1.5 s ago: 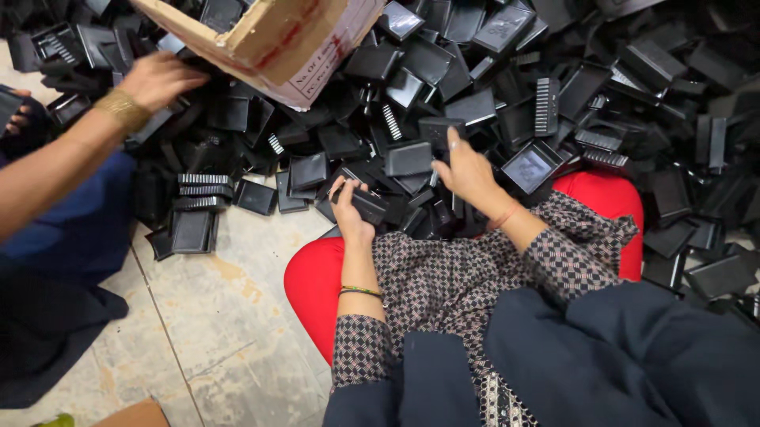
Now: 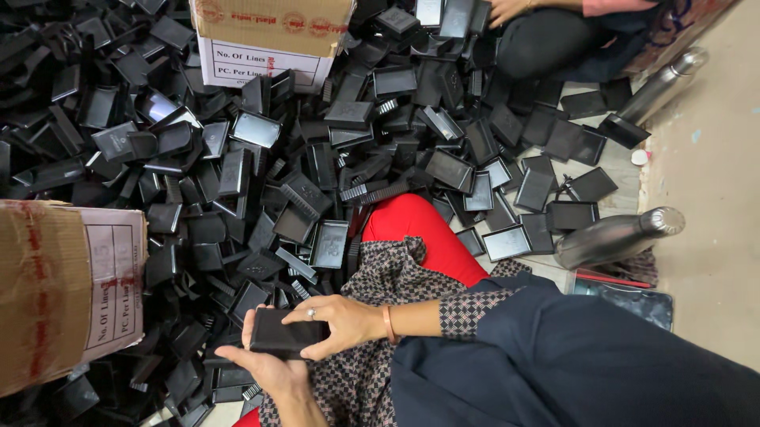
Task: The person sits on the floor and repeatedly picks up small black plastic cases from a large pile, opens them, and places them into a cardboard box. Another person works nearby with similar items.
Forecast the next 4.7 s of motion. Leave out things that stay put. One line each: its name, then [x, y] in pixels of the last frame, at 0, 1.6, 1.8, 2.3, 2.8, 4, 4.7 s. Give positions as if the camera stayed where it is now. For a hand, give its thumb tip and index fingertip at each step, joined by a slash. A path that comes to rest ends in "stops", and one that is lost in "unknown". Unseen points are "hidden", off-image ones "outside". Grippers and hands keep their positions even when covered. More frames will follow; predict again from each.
black plastic case tray: hidden [301, 285] [265, 349] [299, 350] [284, 346] hidden hidden
black plastic case lid: hidden hidden hidden [258, 266] [283, 326] [262, 315] [299, 349]
left hand: [220, 350]/[252, 310] [221, 295]/[269, 295] [234, 335]/[239, 319] [265, 327]/[272, 323] [227, 355]/[253, 313] [292, 333]/[274, 325] [277, 355]/[275, 347]
right hand: [312, 358]/[287, 322] [321, 316]/[318, 305] [288, 350]/[276, 334] [289, 276]/[278, 262] [306, 345]/[290, 316] [294, 312]/[280, 304] [308, 327]/[294, 309]

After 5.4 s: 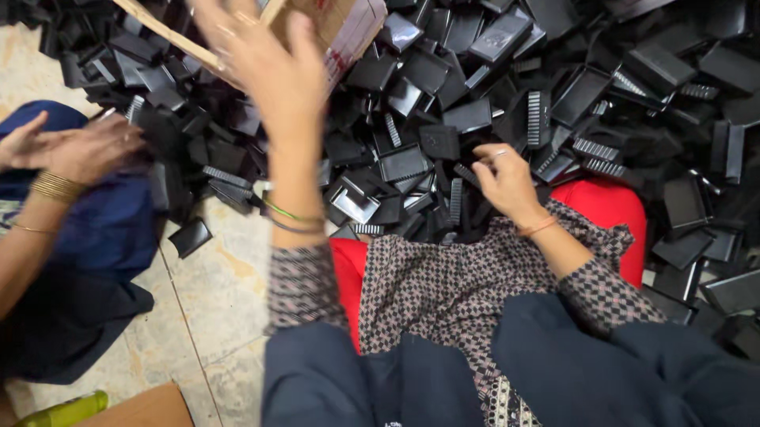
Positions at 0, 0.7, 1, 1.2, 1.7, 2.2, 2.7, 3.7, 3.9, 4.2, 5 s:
black plastic case tray: [355, 202] [360, 207] [368, 225] [400, 223] [388, 210] hidden hidden hidden hidden hidden hidden
black plastic case lid: [405, 163] [405, 163] [382, 162] [393, 175] [389, 212] [374, 205] hidden hidden hidden hidden hidden
black plastic case: hidden hidden hidden hidden hidden hidden hidden hidden hidden [348, 149] [383, 169]
left hand: [293, 14]/outside [332, 193]/[317, 183] [347, 191]/[349, 187] [381, 187]/[394, 185] [345, 186]/[378, 171] [383, 186]/[372, 166] [302, 221]/[313, 206] [319, 205]/[335, 184] [321, 206]/[334, 194] [338, 192]/[353, 185] [379, 178]/[382, 173]
right hand: [475, 166]/[477, 153] [391, 189]/[391, 180] [392, 172]/[401, 167] [412, 172]/[408, 159] [402, 220]/[399, 194] [409, 203]/[400, 196] [325, 32]/[331, 22] [359, 98]/[369, 77] [312, 44]/[321, 25] [358, 166]/[358, 153] [390, 174]/[395, 152]

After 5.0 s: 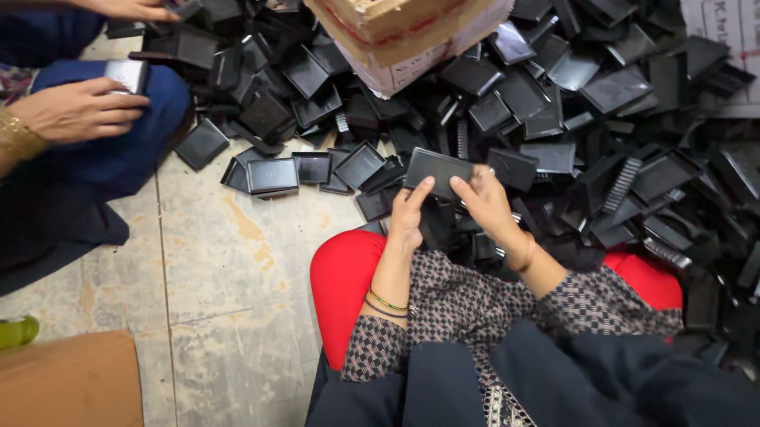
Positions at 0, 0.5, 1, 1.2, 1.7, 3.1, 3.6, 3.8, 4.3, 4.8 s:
black plastic case: [438, 174] [427, 204] [432, 210] [444, 143] hidden hidden hidden hidden hidden hidden
black plastic case tray: [359, 165] [359, 165] [359, 165] [359, 165] [357, 164] [422, 191] [414, 198] [421, 199] hidden hidden
black plastic case tray: hidden hidden hidden hidden hidden [376, 172] [376, 172] [376, 172] [376, 172] [393, 192]
left hand: [429, 182]/[430, 177] [377, 178]/[414, 164] [430, 191]/[426, 163] [379, 181]/[380, 155] [345, 191]/[346, 190] [379, 173]/[406, 164] [408, 176]/[408, 160] [420, 181]/[414, 160] [312, 202]/[322, 190] [382, 177]/[349, 179]
right hand: [452, 184]/[458, 162] [428, 221]/[432, 191] [443, 210]/[437, 198] [473, 166]/[486, 145] [352, 184]/[349, 172] [435, 212]/[440, 178] [436, 209]/[433, 183] [439, 209]/[430, 200] [470, 15]/[461, 7] [379, 181]/[380, 179]

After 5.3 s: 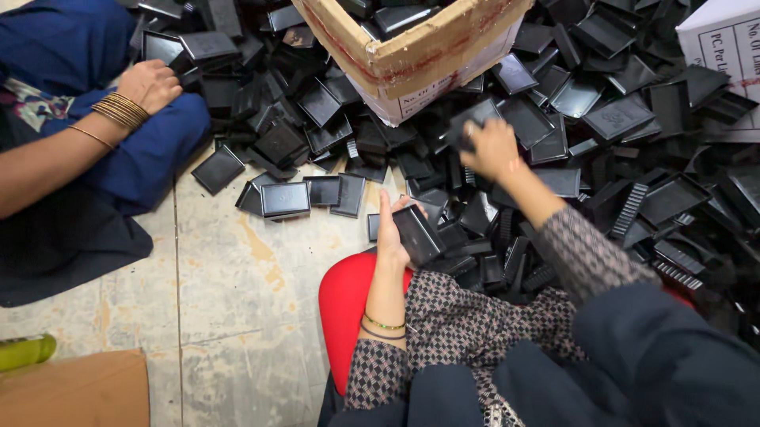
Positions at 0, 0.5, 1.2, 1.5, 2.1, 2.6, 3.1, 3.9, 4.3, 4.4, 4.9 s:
black plastic case lid: [473, 125] [437, 225] [444, 217] hidden hidden hidden hidden hidden hidden hidden hidden
black plastic case tray: [285, 198] [285, 198] [285, 198] [285, 198] [282, 187] [447, 283] [458, 282] hidden hidden hidden hidden
black plastic case lid: hidden hidden hidden hidden hidden [450, 271] [504, 289] [478, 296] hidden hidden hidden
left hand: [379, 191]/[407, 197] [386, 200]/[421, 193] [444, 205]/[436, 178] [375, 194]/[378, 187] [291, 169]/[259, 188] [427, 252]/[415, 234] [396, 239]/[441, 218] [496, 288]/[493, 247] [348, 172]/[342, 162] [358, 179]/[355, 172] [389, 186]/[373, 177]
right hand: [463, 155]/[468, 128] [431, 246]/[439, 219] [454, 224]/[453, 214] [601, 99]/[650, 72] [482, 283]/[486, 252] [442, 308]/[459, 242] [494, 323]/[507, 270] [490, 298]/[483, 273] unknown

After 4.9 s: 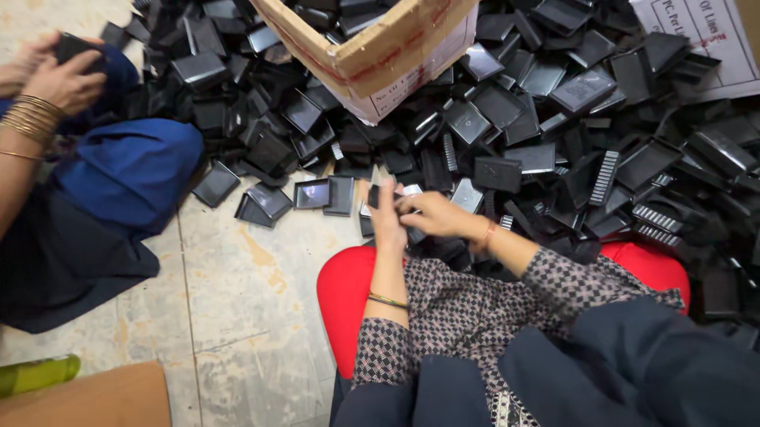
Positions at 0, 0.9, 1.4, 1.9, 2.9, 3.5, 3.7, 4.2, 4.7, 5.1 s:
black ribbed plastic case: [386, 199] [407, 211] [412, 216] hidden hidden hidden hidden hidden hidden hidden
black plastic case tray: hidden hidden hidden hidden hidden [391, 186] [391, 206] [428, 222] hidden hidden
black plastic case lid: hidden hidden hidden hidden hidden hidden [432, 166] [437, 204] [427, 212] [422, 208]
left hand: [376, 182]/[361, 176] [370, 186]/[391, 180] [366, 188]/[388, 199] [328, 205]/[353, 190] [340, 200]/[355, 194] [396, 181]/[377, 174] [383, 189]/[373, 178] [422, 183]/[427, 192] [409, 183]/[416, 174] [422, 194]/[413, 171]
right hand: [403, 203]/[402, 197] [409, 222]/[405, 201] [427, 233]/[431, 219] [407, 89]/[406, 77] unknown

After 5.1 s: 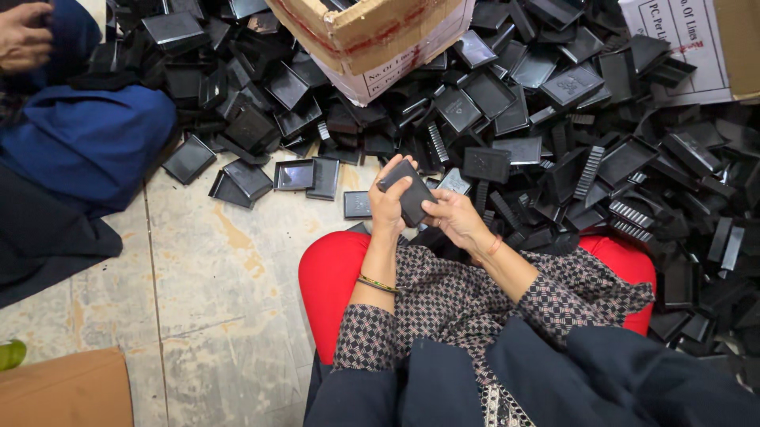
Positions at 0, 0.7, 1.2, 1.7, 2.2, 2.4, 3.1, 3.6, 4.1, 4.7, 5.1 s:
black plastic case tray: hidden [394, 192] [370, 203] [379, 203] [395, 207] [392, 203] [408, 196] hidden hidden hidden hidden
black plastic case lid: hidden hidden hidden hidden [444, 198] [433, 181] [423, 195] [412, 193] hidden hidden hidden
black plastic case tray: hidden hidden hidden hidden hidden hidden hidden hidden [406, 205] [414, 196] [381, 194]
left hand: [408, 178]/[400, 155] [333, 170]/[342, 172] [357, 173]/[342, 169] [368, 173]/[357, 169] [385, 165]/[382, 167] [361, 160]/[382, 164] [375, 169]/[406, 158] [408, 174]/[401, 151] [349, 167]/[367, 165] [398, 168]/[413, 152] [359, 161]/[356, 161]
right hand: [425, 201]/[419, 192] [395, 203]/[402, 187] [394, 135]/[387, 125] [422, 141]/[403, 114] [467, 235]/[468, 213] [428, 207]/[439, 178] [417, 210]/[420, 183] [428, 199]/[425, 184] [434, 96]/[443, 77] [431, 183]/[431, 187] [438, 153]/[438, 118]

